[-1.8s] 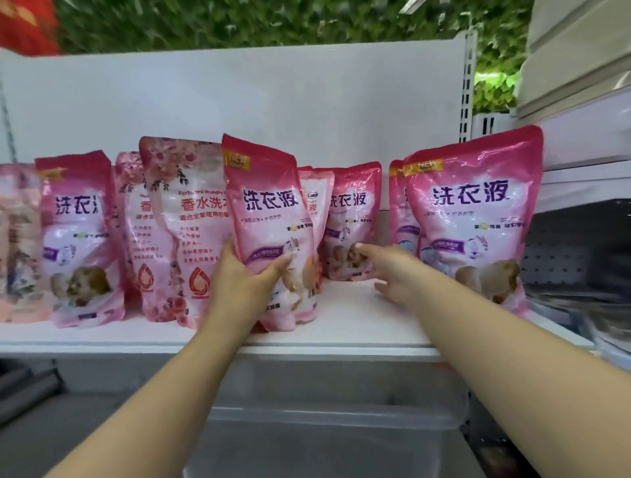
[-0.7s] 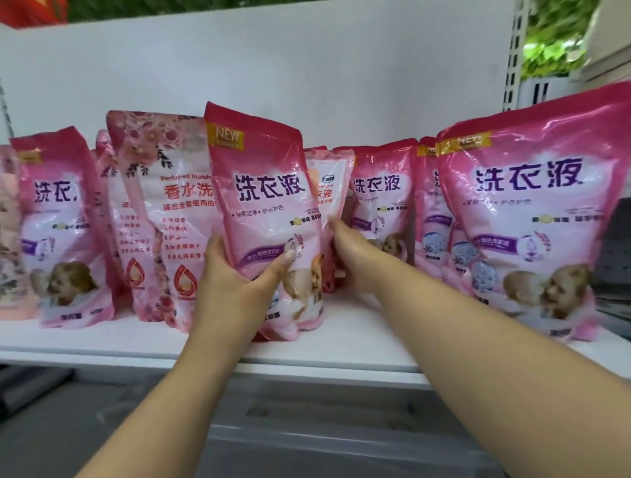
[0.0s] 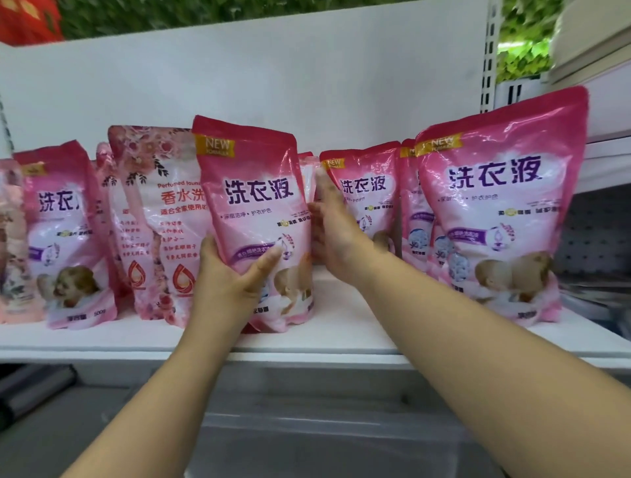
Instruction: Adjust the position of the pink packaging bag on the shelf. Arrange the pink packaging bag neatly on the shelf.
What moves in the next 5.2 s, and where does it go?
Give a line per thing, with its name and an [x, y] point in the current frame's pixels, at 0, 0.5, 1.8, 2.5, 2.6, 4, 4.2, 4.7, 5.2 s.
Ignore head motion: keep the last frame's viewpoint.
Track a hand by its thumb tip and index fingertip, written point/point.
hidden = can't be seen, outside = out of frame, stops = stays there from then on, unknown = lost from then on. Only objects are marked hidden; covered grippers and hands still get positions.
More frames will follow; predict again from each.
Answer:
hot pink detergent pouch with baby picture: [256, 222] [333, 223] [341, 224] [342, 217] [343, 217] [238, 185] stops
hot pink detergent pouch with baby picture: [65, 237] [65, 237] [65, 237] [65, 237] [65, 237] [65, 237] [65, 237] [67, 234] [74, 248]
light pink floral detergent pouch: [168, 225] [168, 225] [168, 225] [168, 225] [168, 225] [168, 225] [167, 219] [190, 218] [49, 198]
left hand: [282, 243]/[240, 219] [343, 298]/[319, 248] [336, 314]/[320, 333] [333, 308]/[319, 323] [334, 309]/[320, 322] [184, 255]/[166, 236] [131, 230]/[125, 224] [102, 258]/[47, 262] [136, 293]/[59, 269]
right hand: [306, 166]/[291, 205] [323, 224]/[356, 220] [346, 235]/[383, 193] [375, 197]/[370, 198] [374, 199]/[372, 213] [244, 228]/[312, 197] [179, 220]/[264, 181] [194, 241]/[278, 222] [98, 225]/[209, 194]

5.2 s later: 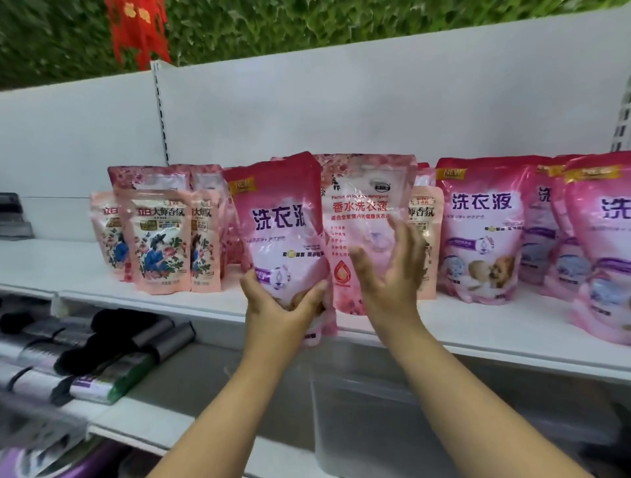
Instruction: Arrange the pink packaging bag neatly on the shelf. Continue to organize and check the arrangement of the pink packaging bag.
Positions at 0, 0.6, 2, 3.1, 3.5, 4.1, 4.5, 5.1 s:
hot pink detergent pouch with baby picture: [284, 244] [522, 250] [507, 243] [536, 245] stops
small peach pouch with lady illustration: [426, 237] [426, 237] [426, 237] [403, 240] [369, 238] [334, 241] [324, 221] [324, 221]
light pink floral detergent pouch: [363, 227] [363, 227] [363, 227] [337, 230] [259, 222] [269, 225] [267, 227] [262, 224]
light pink floral detergent pouch: hidden hidden [418, 192] [418, 192] [418, 192] [418, 192] [397, 229] [405, 215]
left hand: [329, 283]/[266, 257] [440, 283]/[427, 247] [526, 257]/[498, 236] [339, 239]/[317, 236] [274, 230]/[263, 237] [276, 235]/[234, 220] [273, 235]/[233, 221] [277, 232]/[253, 225]
right hand: [351, 239]/[379, 208] [564, 212]/[537, 231] [491, 305]/[521, 255] [382, 220]/[438, 212] [363, 234]/[370, 229] [328, 223]/[337, 223] [392, 225]/[418, 238] [401, 211]/[418, 212]

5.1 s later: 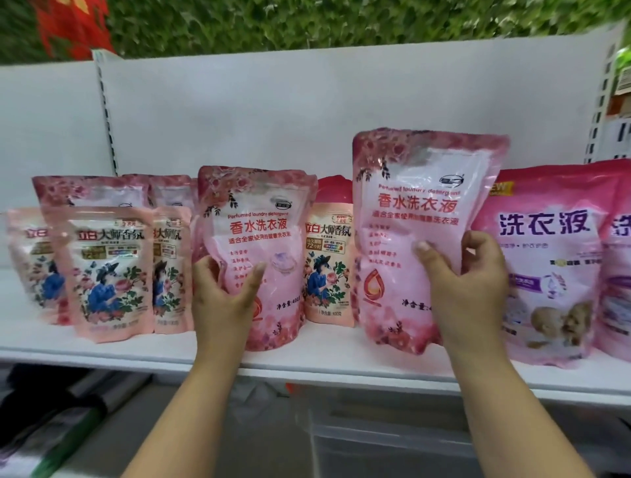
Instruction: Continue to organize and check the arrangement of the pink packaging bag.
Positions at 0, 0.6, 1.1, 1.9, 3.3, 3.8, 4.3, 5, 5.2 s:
hot pink detergent pouch with baby picture: hidden [387, 234] [387, 234] [391, 232] [384, 246] [381, 251] [365, 290] stops
small peach pouch with lady illustration: [329, 264] [329, 264] [329, 264] [329, 264] [329, 264] [329, 264] [312, 262] [348, 233] [285, 274]
light pink floral detergent pouch: [254, 256] [231, 221] [212, 219] [204, 217] [207, 219] [206, 218] [161, 208] [195, 226] [205, 193]
light pink floral detergent pouch: [419, 239] [289, 273] [277, 268] [270, 266] [272, 268] [268, 268] [246, 259] [254, 268] [258, 266]
hot pink detergent pouch with baby picture: [334, 189] [334, 189] [327, 234] [322, 199] stops
left hand: [267, 262]/[233, 253] [292, 276]/[240, 259] [270, 265]/[217, 249] [266, 268]/[209, 247] [268, 269]/[215, 247] [267, 270]/[213, 250] [230, 261]/[197, 244] [241, 276]/[184, 237] [266, 298]/[261, 277]
right hand: [418, 236]/[443, 238] [327, 237]/[345, 236] [331, 231]/[352, 237] [376, 245]/[405, 251] [400, 243]/[392, 266] [392, 278]/[404, 288] [318, 241]/[311, 260] [389, 221]/[369, 247] [314, 232]/[303, 258]

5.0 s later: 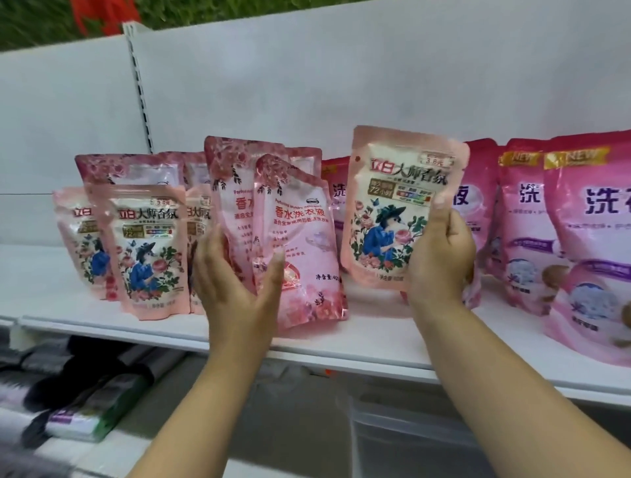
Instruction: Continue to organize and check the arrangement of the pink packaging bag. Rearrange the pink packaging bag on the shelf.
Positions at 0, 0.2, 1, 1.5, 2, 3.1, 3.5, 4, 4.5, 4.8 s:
small peach pouch with lady illustration: [399, 209] [328, 253] [234, 240] [254, 252] [241, 246] [260, 257] [260, 261] [264, 265] [280, 267] [251, 270]
light pink floral detergent pouch: [235, 202] [243, 166] stops
light pink floral detergent pouch: [298, 246] [307, 254] [342, 280] [342, 280] [342, 280] [342, 280] [342, 280] [342, 280] [342, 280] hidden
hot pink detergent pouch with baby picture: [337, 197] [337, 197] [352, 202] [343, 204] [408, 185] [473, 242] [475, 242] [480, 247] [499, 252] [499, 252]
left hand: [286, 254]/[225, 214] [313, 279]/[301, 257] [245, 260]/[252, 276] [257, 267]/[255, 283] [243, 257]/[243, 272] [255, 263]/[245, 300] [270, 277]/[252, 290] [283, 285]/[247, 277] [271, 290]/[267, 277] [225, 283]/[241, 293]
right hand: [447, 194]/[423, 224] [359, 209]/[347, 236] [356, 208]/[377, 219] [349, 194]/[354, 222] [451, 148]/[439, 187] [495, 268]/[476, 259] [500, 258]/[485, 260] [510, 268]/[505, 264] [309, 267]/[366, 222] [239, 254]/[289, 259]

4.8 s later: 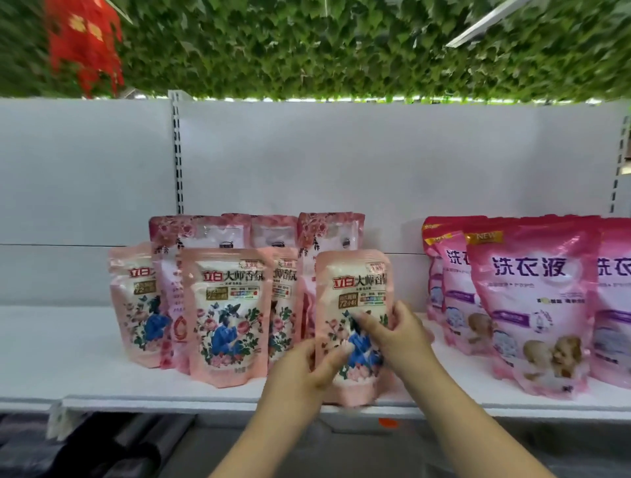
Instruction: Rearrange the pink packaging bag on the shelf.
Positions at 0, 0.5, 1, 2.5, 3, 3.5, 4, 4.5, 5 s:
small peach pouch with lady illustration: [353, 323] [348, 316] [362, 311] [375, 301] stops
light pink floral detergent pouch: [320, 241] [320, 241] [320, 241] [334, 295] [306, 272] [315, 290] stops
left hand: [351, 337]/[348, 345] [303, 217]/[294, 220] [312, 243]/[280, 267] [222, 202]/[220, 203] [191, 243]/[216, 271] [195, 235]/[210, 254] [204, 220]/[212, 219] [298, 210]/[281, 232] [294, 198]/[301, 223]
right hand: [348, 309]/[364, 310] [340, 292]/[358, 300] [354, 291]/[374, 298] [254, 232]/[261, 200] [254, 226]/[269, 260] [258, 214]/[263, 252] [283, 183]/[274, 204] [305, 207]/[318, 223] [321, 216]/[327, 215]

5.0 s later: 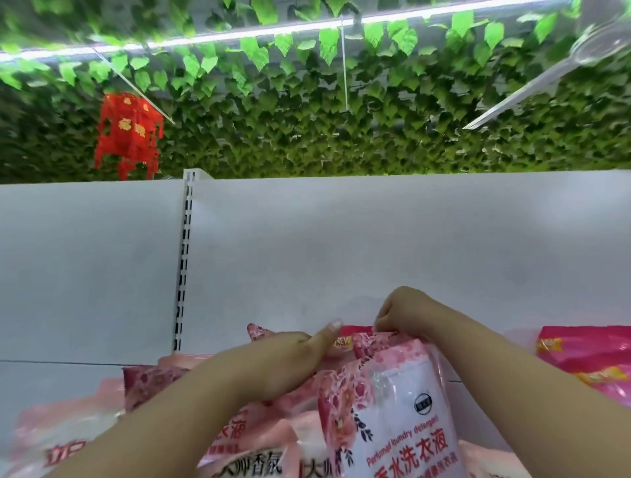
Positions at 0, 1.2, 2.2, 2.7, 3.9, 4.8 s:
hot pink detergent pouch with baby picture: [353, 340] [420, 140] hidden hidden outside outside
left hand: [349, 316]/[354, 347] [437, 158]/[395, 143] unknown
right hand: [375, 326]/[381, 322] [467, 0]/outside unknown

